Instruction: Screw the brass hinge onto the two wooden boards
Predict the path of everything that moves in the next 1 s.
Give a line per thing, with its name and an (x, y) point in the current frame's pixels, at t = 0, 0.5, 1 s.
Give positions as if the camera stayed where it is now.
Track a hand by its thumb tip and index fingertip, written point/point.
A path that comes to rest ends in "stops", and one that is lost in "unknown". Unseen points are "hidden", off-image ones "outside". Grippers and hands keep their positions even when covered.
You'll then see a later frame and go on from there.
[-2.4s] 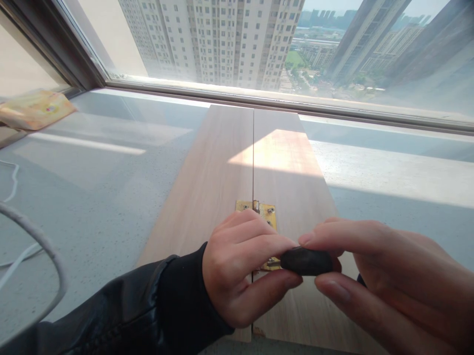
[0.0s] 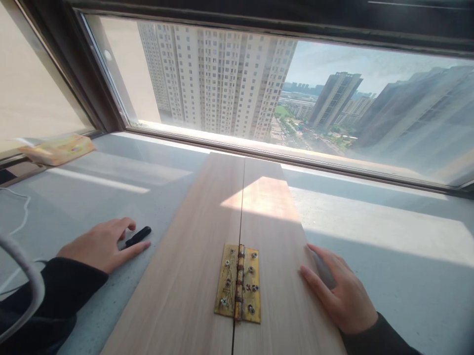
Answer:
left hand: (145, 236)/(134, 235) (164, 259)/(164, 243) (150, 266)/(156, 238)
right hand: (305, 268)/(308, 248) (301, 278)/(303, 250) (301, 277)/(300, 250)

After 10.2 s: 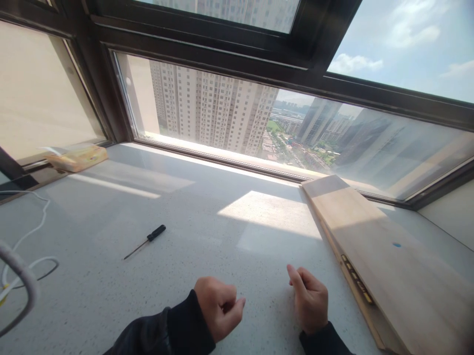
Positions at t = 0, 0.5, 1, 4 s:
two wooden boards joined by a brass hinge: (374, 248) (374, 248) (374, 248) (280, 260)
left hand: (242, 300)/(225, 310) (218, 273)/(215, 263) (216, 269)/(213, 256) (228, 270)/(226, 254)
right hand: (289, 268)/(295, 289) (292, 255)/(293, 252) (288, 254)/(286, 250) (297, 282)/(297, 256)

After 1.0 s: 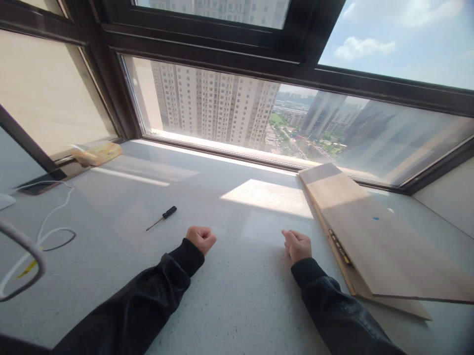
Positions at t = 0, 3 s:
two wooden boards joined by a brass hinge: (361, 229) (274, 233)
left hand: (219, 238)/(217, 230) (229, 238)/(227, 227)
right hand: (281, 229)/(280, 227) (284, 244)/(286, 226)

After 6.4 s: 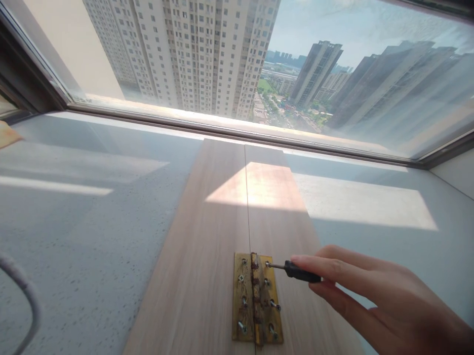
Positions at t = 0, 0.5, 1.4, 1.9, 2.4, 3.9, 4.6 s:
black-handled screwdriver: (295, 270) (286, 267) (285, 266) (293, 257) (289, 262) (292, 260) (287, 266)
right hand: (312, 285)/(286, 265) (290, 283)/(307, 287) (286, 282)/(274, 271) (286, 262)/(309, 268) (292, 277)/(274, 261) (285, 255)/(281, 265) (288, 260)/(278, 272)

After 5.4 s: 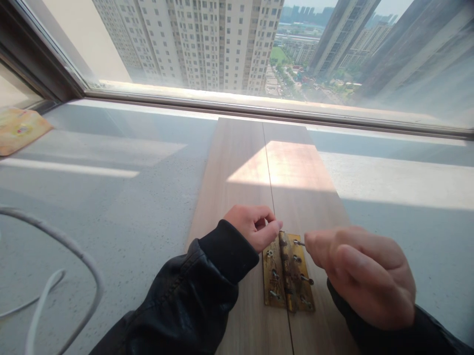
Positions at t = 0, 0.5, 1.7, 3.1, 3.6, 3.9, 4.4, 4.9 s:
black-handled screwdriver: (317, 247) hidden (326, 235) (317, 244) (333, 248) (321, 238) (322, 250) hidden

